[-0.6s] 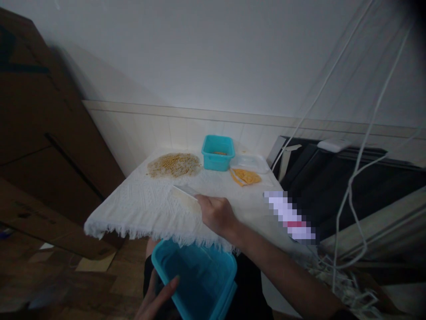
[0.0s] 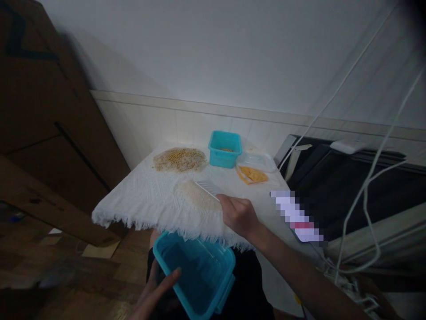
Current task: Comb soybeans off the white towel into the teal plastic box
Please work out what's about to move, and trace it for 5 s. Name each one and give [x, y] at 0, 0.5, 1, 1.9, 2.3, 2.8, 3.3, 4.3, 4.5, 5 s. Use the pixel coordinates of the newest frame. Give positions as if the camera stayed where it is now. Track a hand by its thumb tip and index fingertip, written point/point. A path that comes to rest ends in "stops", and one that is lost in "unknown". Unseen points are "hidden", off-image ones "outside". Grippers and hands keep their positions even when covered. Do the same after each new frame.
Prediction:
white slotted plastic comb: [208, 190] [259, 206] [252, 213] [260, 199] [243, 197] [241, 209] [246, 208] [239, 238] [229, 250] [234, 203]
right hand: [226, 204]/[215, 200] [267, 196]/[273, 187] [260, 207]/[264, 197] [264, 192]/[266, 181] [249, 191]/[249, 182] [245, 203]/[247, 192] [250, 199]/[253, 188] [267, 256]/[251, 245] [265, 270]/[242, 256] [251, 215]/[239, 210]

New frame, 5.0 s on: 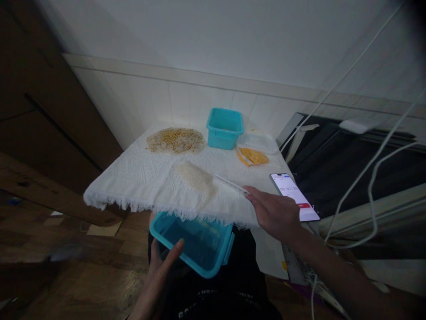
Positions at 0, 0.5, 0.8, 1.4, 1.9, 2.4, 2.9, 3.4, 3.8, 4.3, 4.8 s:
teal plastic box: [192, 241] [193, 241] [193, 241] [191, 243] [187, 240] [187, 241] [182, 242] stops
white slotted plastic comb: [233, 185] [223, 205] [218, 211] [212, 190] [203, 200] [196, 190] [185, 198] [176, 223] [182, 207] [219, 167] [206, 196]
pile of pale grains: [196, 179] [194, 178] [193, 178] [193, 177] [193, 177] [191, 176] [189, 178] [190, 178] [190, 178] [190, 178] [188, 175]
left hand: [182, 233]/[164, 227] [180, 234]/[164, 228] [180, 235]/[164, 229] [176, 236]/[162, 229] [174, 234]/[159, 229] [173, 235]/[158, 230] [168, 237]/[156, 229] [171, 235]/[153, 230] [171, 236]/[152, 232] [171, 234]/[152, 231] [173, 235]/[158, 231]
right hand: [250, 197]/[238, 191] [249, 215]/[231, 210] [248, 221]/[227, 216] [234, 196]/[222, 195] [231, 205]/[217, 205] [219, 195]/[205, 194] [209, 205]/[195, 203] [211, 228]/[192, 228] [212, 214]/[190, 213] [233, 172]/[225, 167] [234, 215]/[216, 204]

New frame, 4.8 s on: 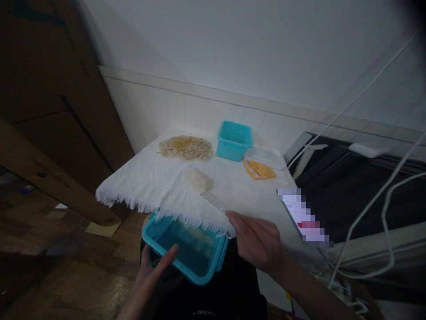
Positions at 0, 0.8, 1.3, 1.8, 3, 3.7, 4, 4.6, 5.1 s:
white slotted plastic comb: [215, 204] [199, 202] [191, 198] [228, 204] [212, 207] [204, 203] [191, 201] [208, 215] [224, 191]
left hand: [177, 240]/[161, 234] [174, 240]/[156, 234] [171, 242]/[155, 235] [175, 243]/[158, 234] [173, 239]/[156, 235] [170, 239]/[153, 234] stops
right hand: [241, 225]/[224, 212] [226, 220]/[211, 214] [215, 206]/[198, 202] [246, 212]/[234, 207] [235, 219]/[221, 209] [225, 212]/[211, 204] [214, 212]/[197, 206] [235, 217]/[220, 216] [239, 193]/[234, 189]

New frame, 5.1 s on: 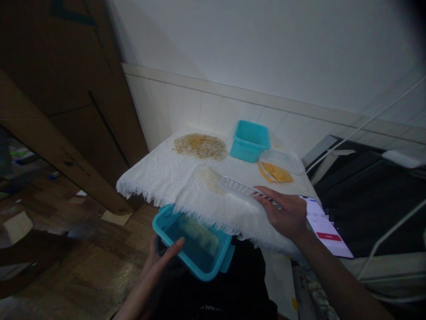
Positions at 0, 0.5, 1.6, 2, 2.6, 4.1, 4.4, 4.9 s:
white slotted plastic comb: [241, 191] [219, 190] [201, 200] [240, 211] [234, 228] [195, 217] [218, 213] [217, 177]
right hand: [258, 194]/[252, 190] [238, 193]/[230, 188] [228, 209]/[214, 207] [266, 222]/[252, 214] [267, 239]/[245, 236] [228, 234]/[210, 230] [244, 218]/[228, 216] [232, 181]/[223, 176]

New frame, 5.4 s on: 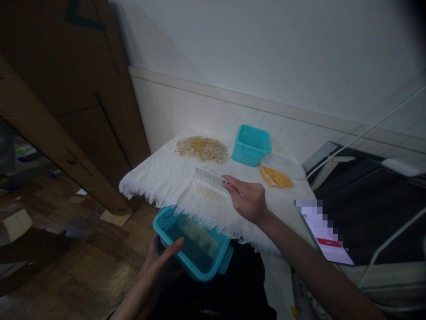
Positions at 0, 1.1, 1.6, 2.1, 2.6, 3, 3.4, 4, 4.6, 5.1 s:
teal plastic box: [193, 243] [193, 243] [194, 242] [195, 241] [194, 240] [192, 239] [185, 240] [188, 237] stops
white slotted plastic comb: [212, 180] [204, 191] [214, 190] [234, 216] [226, 231] [221, 207] [209, 237] [207, 210] [195, 187] [190, 212]
pile of pale grains: [210, 191] [211, 183] [212, 184] [214, 180] stops
left hand: [185, 235]/[164, 227] [185, 235]/[165, 227] [187, 235]/[167, 228] [188, 234]/[170, 228] [187, 233]/[167, 226] [185, 231]/[165, 226] [183, 231]/[163, 226] [178, 230]/[158, 224] stops
right hand: [227, 186]/[217, 179] [227, 201]/[211, 195] [237, 202]/[224, 193] [258, 231]/[248, 217] [261, 246]/[243, 239] [248, 222]/[233, 212] [251, 258]/[229, 255] [237, 228]/[219, 220] [218, 197]/[204, 189] [218, 224]/[198, 218]

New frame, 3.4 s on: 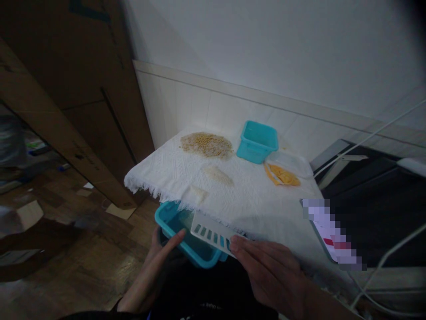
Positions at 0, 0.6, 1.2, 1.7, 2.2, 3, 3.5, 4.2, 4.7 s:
teal plastic box: [188, 235] [192, 232] [189, 231] [189, 231] [184, 229] [175, 224] [190, 235] [197, 240] [196, 239]
white slotted plastic comb: [213, 233] [212, 206] [200, 183] [194, 207] [205, 163] [181, 204] [255, 186] [232, 197] [232, 188]
left hand: [186, 226]/[166, 220] [182, 225]/[162, 219] [181, 225]/[161, 217] [179, 224]/[161, 217] [175, 223]/[155, 216] [166, 219]/[147, 214] [182, 227]/[162, 219] [190, 229]/[170, 220] [189, 229]/[168, 220]
right hand: [257, 256]/[233, 251] [242, 225]/[224, 217] [223, 193]/[209, 185] [222, 220]/[203, 213] [212, 167]/[208, 157] [202, 213]/[187, 206] [266, 191]/[263, 185] [256, 211]/[244, 206] [251, 199]/[240, 191]

